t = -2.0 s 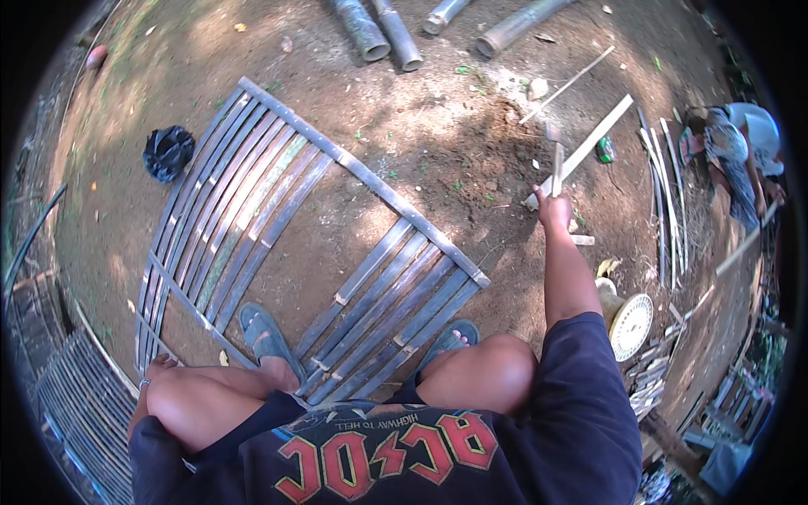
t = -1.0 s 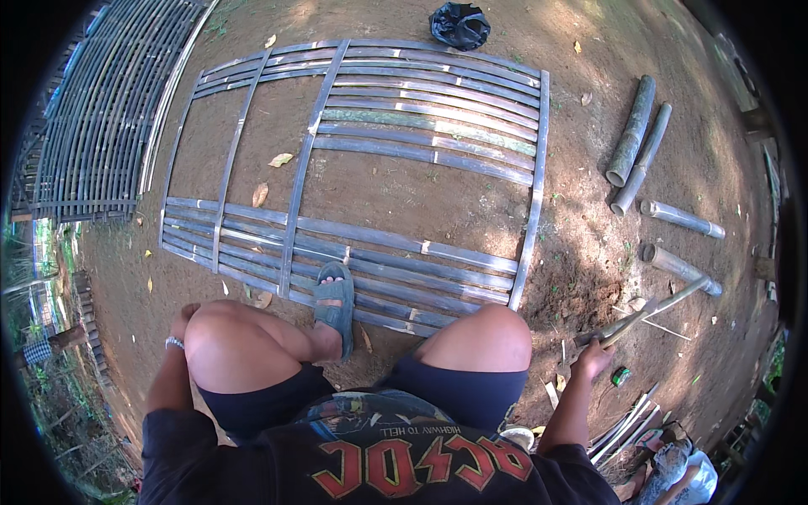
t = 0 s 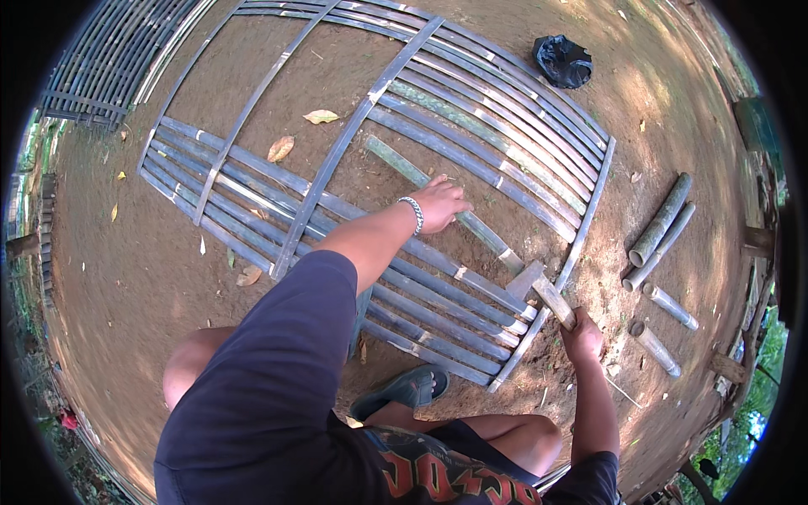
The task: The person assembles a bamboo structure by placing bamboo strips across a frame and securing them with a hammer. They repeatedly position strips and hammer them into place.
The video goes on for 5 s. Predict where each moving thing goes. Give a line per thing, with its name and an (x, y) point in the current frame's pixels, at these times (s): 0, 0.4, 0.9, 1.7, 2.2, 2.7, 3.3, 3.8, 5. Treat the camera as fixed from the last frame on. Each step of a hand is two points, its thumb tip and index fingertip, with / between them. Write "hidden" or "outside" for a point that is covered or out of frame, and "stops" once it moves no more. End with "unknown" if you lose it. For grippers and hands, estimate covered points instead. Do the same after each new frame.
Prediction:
hatchet with wooden handle: (548, 294) (543, 256) (541, 238) (518, 212) (587, 252) (582, 234) (588, 237) stops
greenish bamboo strip: (457, 212) (464, 197) (463, 190) (458, 185) (468, 190) (473, 192) (473, 193) (470, 191) (463, 194)
left hand: (451, 218)/(468, 208) (436, 188)/(445, 170) (431, 179)/(437, 163) (412, 166)/(416, 148) (413, 166)/(419, 152) (423, 169)/(429, 157) (427, 172)/(432, 159) (431, 173)/(434, 158) (349, 129)/(341, 127)
right hand: (562, 327)/(573, 318) (559, 286)/(566, 277) (554, 275)/(563, 259) (534, 249)/(542, 234) (563, 271)/(572, 274) (561, 260)/(573, 263) (564, 262)/(570, 263) stops

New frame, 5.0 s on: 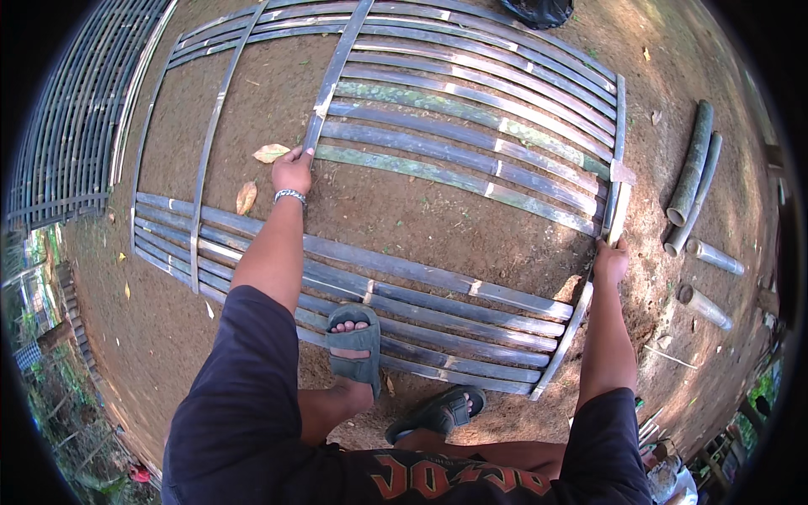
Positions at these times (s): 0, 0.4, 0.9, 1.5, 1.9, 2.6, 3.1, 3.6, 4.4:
hatchet with wooden handle: (620, 206) (614, 203) (613, 206) (615, 205) (608, 193) (439, 109) (414, 110) stops
greenish bamboo strip: (462, 182) (461, 180) (464, 182) (468, 183) (463, 190) (423, 180) (421, 181) (420, 171) (413, 167)
left hand: (311, 150)/(304, 150) (306, 150)/(302, 148) (309, 150)/(306, 148) (313, 156)/(304, 150) (298, 158)/(277, 156) (300, 167)/(275, 167) (302, 169)/(277, 169) (304, 163)/(276, 162) (323, 160)/(317, 156)
right hand: (599, 239)/(607, 237) (597, 239)/(608, 237) (598, 242)/(611, 239) (600, 244)/(614, 239) (589, 231)/(609, 230) (471, 153)/(488, 135) (418, 188)/(415, 162) (413, 179)/(400, 157) (411, 174)/(397, 156)

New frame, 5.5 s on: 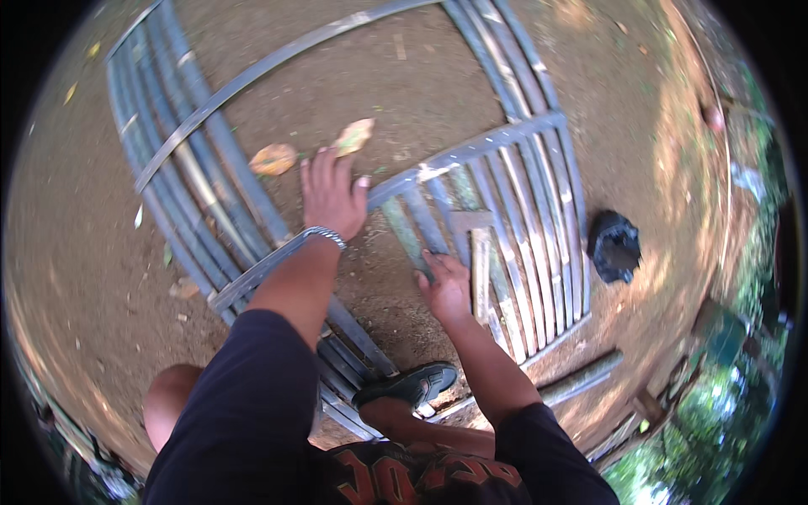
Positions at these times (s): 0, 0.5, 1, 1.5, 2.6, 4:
greenish bamboo strip: (422, 265) (435, 294) stops
left hand: (357, 182)/(344, 158) (335, 180)/(327, 153) (339, 185)/(337, 155) (344, 191)/(347, 163) (353, 181)/(353, 161) (375, 189)/(376, 188)
right hand: (416, 276)/(422, 254) (614, 246)/(615, 241) (592, 232)/(592, 236) (611, 238)/(608, 237) (374, 150)/(378, 147) (416, 188)/(424, 172)

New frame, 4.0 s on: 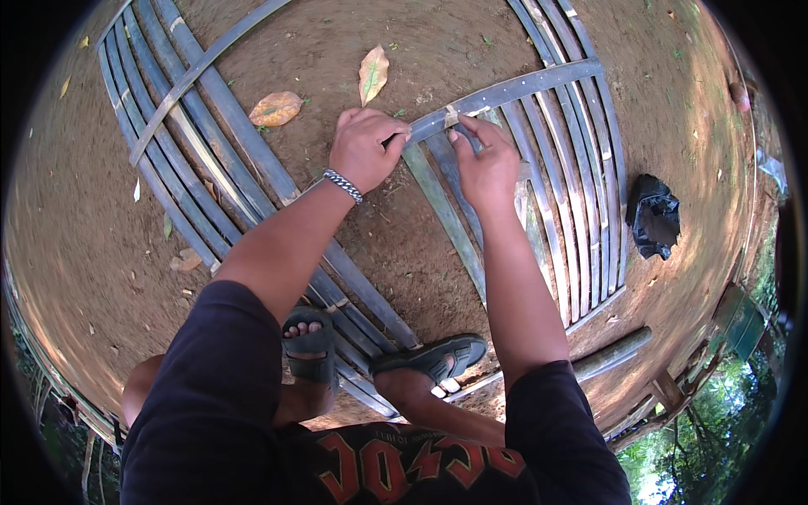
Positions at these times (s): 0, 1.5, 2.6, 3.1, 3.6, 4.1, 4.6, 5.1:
hatchet with wooden handle: (521, 202) (519, 206) (449, 191) (443, 184) (448, 184) (445, 184) (451, 186) (441, 187)
right hand: (450, 135)/(458, 117) (503, 230)/(536, 205) (453, 253)/(464, 227) (451, 243)/(463, 214) (450, 247)/(462, 216) (452, 243)/(463, 216) (449, 247)/(457, 219) (449, 245)/(455, 218)

